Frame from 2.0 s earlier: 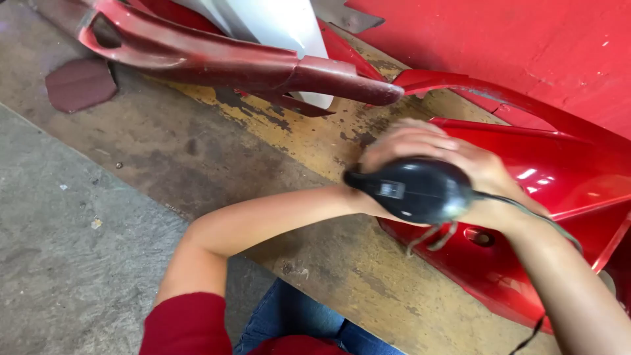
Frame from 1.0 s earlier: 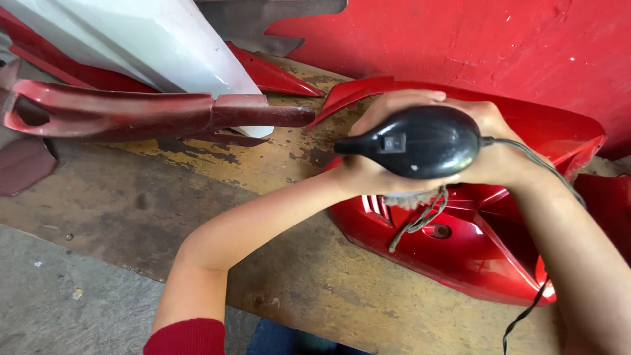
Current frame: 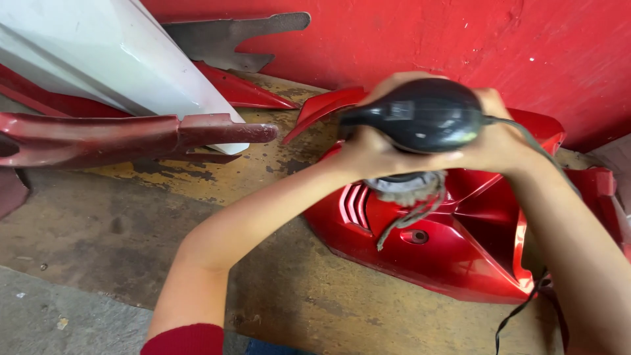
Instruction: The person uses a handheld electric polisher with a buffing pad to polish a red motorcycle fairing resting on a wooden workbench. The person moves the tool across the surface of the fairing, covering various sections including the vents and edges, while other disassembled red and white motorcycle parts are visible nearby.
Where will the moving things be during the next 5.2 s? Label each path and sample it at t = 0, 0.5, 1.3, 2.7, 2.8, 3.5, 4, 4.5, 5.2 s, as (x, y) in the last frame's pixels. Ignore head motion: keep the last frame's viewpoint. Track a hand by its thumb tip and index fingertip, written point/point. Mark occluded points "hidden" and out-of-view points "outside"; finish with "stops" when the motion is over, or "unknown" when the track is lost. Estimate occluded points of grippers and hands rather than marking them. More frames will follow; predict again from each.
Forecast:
black electric polisher with buffing pad: (416, 125) (429, 109) (564, 152) (480, 204) (499, 212) (416, 196) (354, 203) (299, 205) (286, 223)
left hand: (444, 161)/(426, 94) (462, 143)/(454, 68) (605, 193)/(627, 112) (510, 239)/(516, 171) (520, 255)/(534, 187) (428, 241)/(420, 169) (366, 240)/(353, 174) (329, 224)/(302, 173) (316, 222)/(295, 191)
right hand: (422, 157)/(416, 120) (434, 141)/(436, 106) (545, 178)/(555, 140) (478, 218)/(484, 193) (500, 228)/(498, 206) (423, 217)/(425, 180) (370, 209)/(364, 172) (315, 218)/(291, 177) (309, 229)/(291, 193)

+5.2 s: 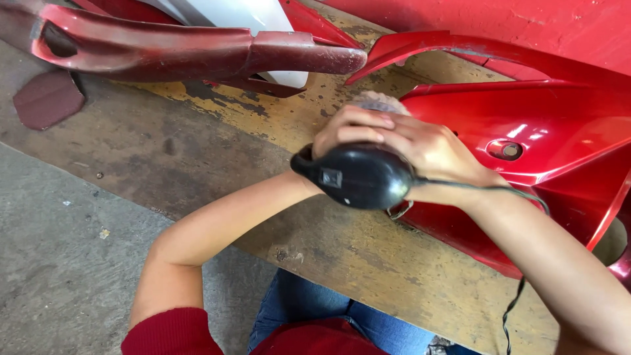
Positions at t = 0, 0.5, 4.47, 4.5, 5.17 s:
black electric polisher with buffing pad: (360, 170) (377, 211) (591, 340) (589, 341) (580, 285)
left hand: (395, 174)/(384, 134) (398, 213)/(401, 195) outside outside (574, 326)/outside
right hand: (379, 180)/(370, 137) (400, 209)/(397, 185) outside/(460, 343) outside/(460, 343) (582, 268)/(601, 254)

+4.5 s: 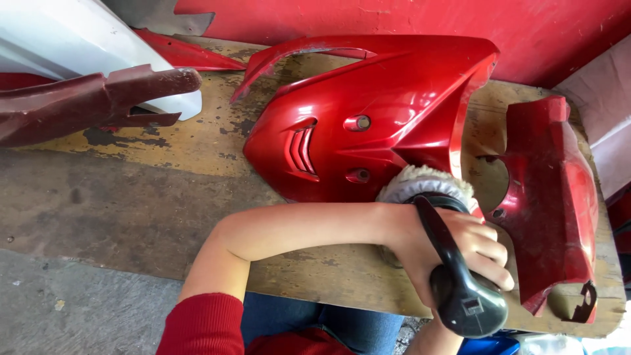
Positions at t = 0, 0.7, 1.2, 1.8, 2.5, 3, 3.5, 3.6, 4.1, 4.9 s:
black electric polisher with buffing pad: (454, 269) (449, 223) (404, 183) (419, 144) (341, 121) (323, 123) (313, 113) (304, 109) (319, 91) (340, 64)
left hand: (439, 313)/(511, 293) (428, 259)/(474, 219) (401, 219)/(427, 163) (408, 182)/(433, 116) (342, 166)/(344, 99) (319, 161)/(309, 93) (322, 150)/(310, 84) (312, 148)/(299, 78) (316, 121)/(306, 50) (363, 104)/(358, 28)
right hand: (342, 336)/(351, 307) (466, 209)/(476, 192) (408, 177)/(423, 150) (409, 182)/(428, 133) (339, 147)/(364, 91) (331, 134)/(334, 110) (312, 135)/(313, 91) (308, 132)/(314, 84) (321, 112)/(335, 49) (337, 103)/(357, 38)

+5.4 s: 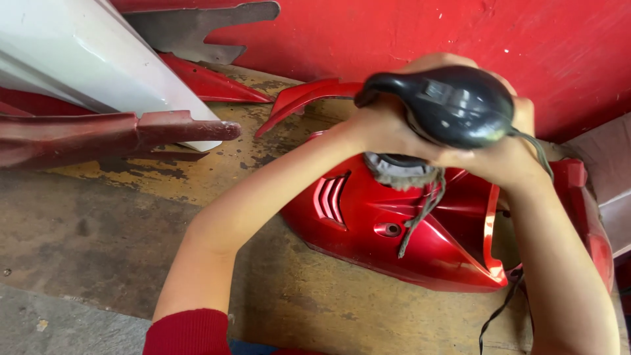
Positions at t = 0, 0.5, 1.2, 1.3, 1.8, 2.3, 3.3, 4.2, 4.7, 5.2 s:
black electric polisher with buffing pad: (442, 115) (486, 120) (520, 71) (532, 63) (592, 72) (564, 73) (464, 107) (319, 114) (316, 169) (289, 196)
left hand: (462, 165)/(476, 101) (508, 170)/(532, 91) (534, 129)/(541, 73) (548, 116)/(550, 51) (605, 127)/(611, 83) (574, 127)/(572, 76) (458, 160)/(472, 107) (333, 161)/(339, 108) (326, 198)/(309, 133) (303, 228)/(276, 162)
right hand: (433, 153)/(451, 114) (467, 157)/(478, 121) (494, 123)/(505, 86) (496, 121)/(515, 86) (544, 117)/(581, 70) (526, 126)/(550, 83) (442, 148)/(455, 105) (315, 151)/(320, 112) (319, 199)/(319, 157) (301, 214)/(292, 173)

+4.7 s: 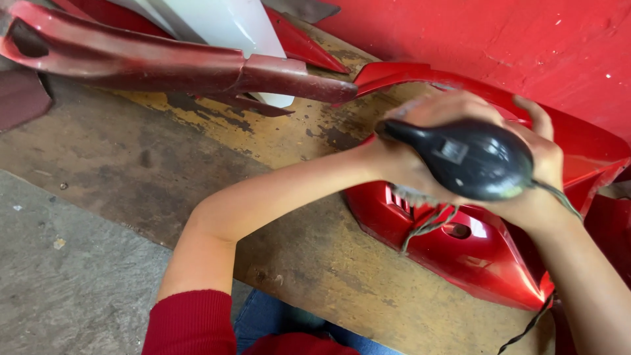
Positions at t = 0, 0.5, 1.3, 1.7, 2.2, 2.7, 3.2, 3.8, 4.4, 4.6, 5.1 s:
black electric polisher with buffing pad: (463, 161) (425, 180) (376, 234) (401, 262) (429, 305) (483, 326) (512, 306) (461, 212) (431, 172) (447, 193) (468, 158)
left hand: (475, 193)/(493, 124) (435, 216)/(444, 143) (395, 233)/(405, 220) (416, 266)/(432, 258) (435, 309)/(457, 318) (489, 332)/(520, 343) (526, 325)/(572, 317) (477, 243)/(510, 205) (462, 197)/(477, 148) (472, 203)/(490, 154) (483, 190)/(508, 115)
right hand: (443, 191)/(458, 150) (420, 201)/(429, 158) (407, 218)/(408, 211) (429, 241)/(428, 235) (453, 287)/(446, 272) (505, 306)/(503, 293) (532, 288)/(534, 274) (477, 197)/(483, 185) (444, 164)/(451, 149) (449, 170)/(458, 160) (453, 156)/(471, 134)

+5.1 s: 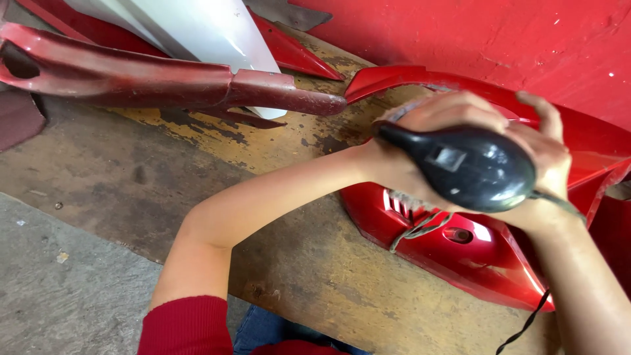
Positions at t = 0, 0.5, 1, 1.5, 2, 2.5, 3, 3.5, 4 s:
black electric polisher with buffing pad: (461, 168) (476, 148) (508, 157) (524, 173) (536, 219) (543, 253) (546, 298) (514, 317) (452, 318)
left hand: (477, 201)/(499, 125) (495, 186)/(523, 111) (532, 204)/(571, 131) (538, 218)/(593, 149) (548, 266)/(620, 219) (545, 302)/(622, 259) (548, 344)/outside outside/(572, 340) outside/(497, 353)
right hand: (447, 164)/(465, 142) (450, 168)/(475, 135) (478, 192)/(512, 154) (495, 204)/(533, 157) (529, 214)/(553, 199) (540, 239)/(560, 221) (543, 270)/(559, 264) (535, 297)/(533, 285) (488, 294)/(483, 283)

